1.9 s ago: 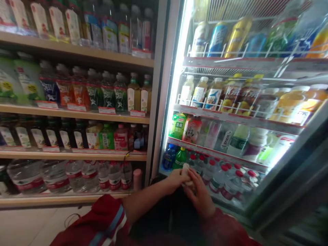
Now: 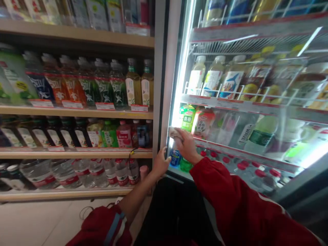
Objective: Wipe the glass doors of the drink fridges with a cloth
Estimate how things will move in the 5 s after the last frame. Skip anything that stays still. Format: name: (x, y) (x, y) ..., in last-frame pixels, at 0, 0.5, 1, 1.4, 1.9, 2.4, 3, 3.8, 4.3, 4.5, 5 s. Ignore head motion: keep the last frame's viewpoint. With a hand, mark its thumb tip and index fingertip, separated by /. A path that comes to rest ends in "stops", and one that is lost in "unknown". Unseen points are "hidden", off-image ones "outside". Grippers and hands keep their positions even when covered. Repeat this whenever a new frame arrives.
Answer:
beige cleaning cloth: (176, 135) (187, 159) (178, 160) (180, 162) (208, 164) (199, 168) (183, 153) (174, 141) (170, 147) (171, 145) (185, 136)
left hand: (170, 159)/(168, 148) (190, 165)/(186, 163) (183, 160)/(184, 158) (186, 167)/(185, 163) (214, 169)/(209, 162) (204, 173)/(200, 166) (188, 157)/(185, 156) (170, 161)/(171, 152) (164, 164)/(166, 153) (164, 162)/(165, 151) (172, 162)/(173, 148)
right hand: (176, 134)/(173, 126) (189, 152)/(184, 147) (183, 166)/(179, 155) (185, 170)/(183, 156) (219, 170)/(216, 159) (204, 166)/(201, 159) (185, 162)/(187, 152) (178, 148)/(171, 143) (172, 153)/(166, 148) (174, 150)/(167, 145) (189, 143)/(182, 137)

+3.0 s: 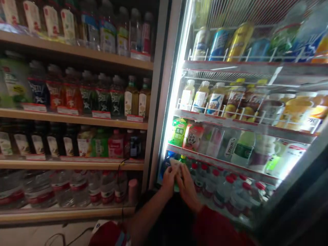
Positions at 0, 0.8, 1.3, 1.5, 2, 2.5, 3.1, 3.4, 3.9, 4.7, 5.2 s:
beige cleaning cloth: (175, 165) (166, 153) (162, 159) (163, 156) (177, 148) (184, 147) (196, 148) (197, 152) (210, 150) (214, 165) (228, 161)
left hand: (180, 169)/(177, 168) (162, 174)/(164, 164) (156, 176)/(158, 165) (155, 175)/(158, 163) (163, 174)/(165, 160) (169, 176)/(171, 161) (181, 177)/(184, 161) (187, 176)/(191, 161) (191, 176)/(195, 161) (202, 180)/(205, 165) (213, 182)/(217, 166)
right hand: (176, 175)/(179, 164) (170, 160)/(163, 154) (164, 165)/(158, 160) (166, 162)/(160, 157) (181, 155)/(175, 148) (188, 157)/(181, 149) (198, 159)/(193, 149) (202, 164)/(195, 154) (213, 162)/(209, 152) (220, 176)/(215, 165) (233, 172)/(228, 160)

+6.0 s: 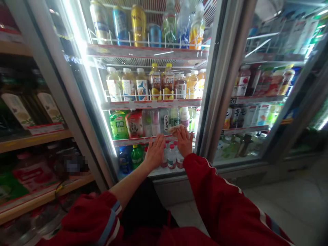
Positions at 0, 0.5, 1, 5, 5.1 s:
beige cleaning cloth: (176, 129) (190, 128) (191, 128) (109, 136) (109, 135)
left hand: (162, 151)/(165, 138) (168, 150)/(172, 138) (163, 149)/(167, 137) (119, 147)/(115, 135) (122, 146)/(117, 134)
right hand: (179, 138)/(176, 129) (190, 137)/(190, 127) (189, 135)/(191, 126) unknown

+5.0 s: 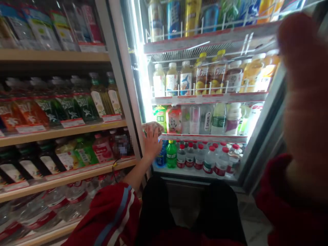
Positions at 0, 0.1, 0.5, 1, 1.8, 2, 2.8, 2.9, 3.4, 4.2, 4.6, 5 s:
beige cleaning cloth: (153, 128) (153, 127) (149, 130) (150, 129) (158, 134) (165, 120) (176, 128) (175, 133) (183, 135) (197, 133) (199, 131) (208, 130)
left hand: (160, 139)/(158, 128) (162, 138)/(159, 127) (155, 142)/(152, 128) (143, 149)/(142, 137) (152, 152)/(151, 140) (155, 152)/(155, 140) (165, 152)/(166, 140) (167, 153)/(168, 140) unknown

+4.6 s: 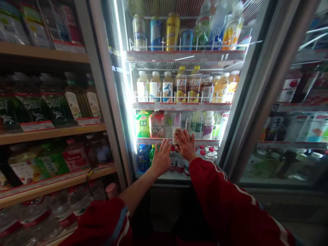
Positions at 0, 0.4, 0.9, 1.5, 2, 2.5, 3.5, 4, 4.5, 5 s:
beige cleaning cloth: (179, 136) (186, 134) (191, 136) (209, 131) (223, 131) (228, 126) (207, 121) (184, 124) (170, 127) (157, 124)
left hand: (168, 157)/(171, 144) (170, 157)/(173, 144) (177, 155)/(179, 143) (182, 154)/(186, 142) (186, 152)/(191, 139) (191, 149)/(196, 136) (168, 142)/(171, 129) (161, 143)/(162, 130) (153, 144)/(153, 130) (143, 143)/(142, 130)
right hand: (175, 144)/(174, 135) (185, 141)/(182, 134) (190, 142)/(187, 135) (203, 139)/(204, 130) (215, 137)/(221, 128) (221, 131)/(228, 121) (201, 128)/(204, 118) (182, 132)/(180, 123) (170, 135)/(165, 128) (158, 133)/(152, 125)

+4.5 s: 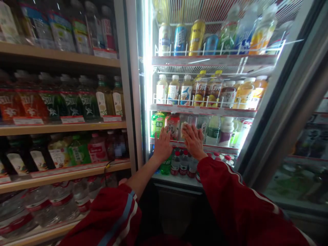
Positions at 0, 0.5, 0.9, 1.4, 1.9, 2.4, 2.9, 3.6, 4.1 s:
beige cleaning cloth: (187, 130) (174, 126) (165, 128) (155, 121) (149, 119) (152, 118) (157, 119) (171, 114) (174, 119)
left hand: (169, 145)/(170, 132) (160, 143)/(160, 130) unknown
right hand: (186, 138)/(182, 130) (175, 134)/(170, 127) (166, 134)/(160, 128) (156, 129)/(150, 122) (150, 125)/(143, 120) (154, 125)/(147, 119) (159, 126)/(152, 121) (171, 124)/(165, 117) (174, 128)/(168, 122)

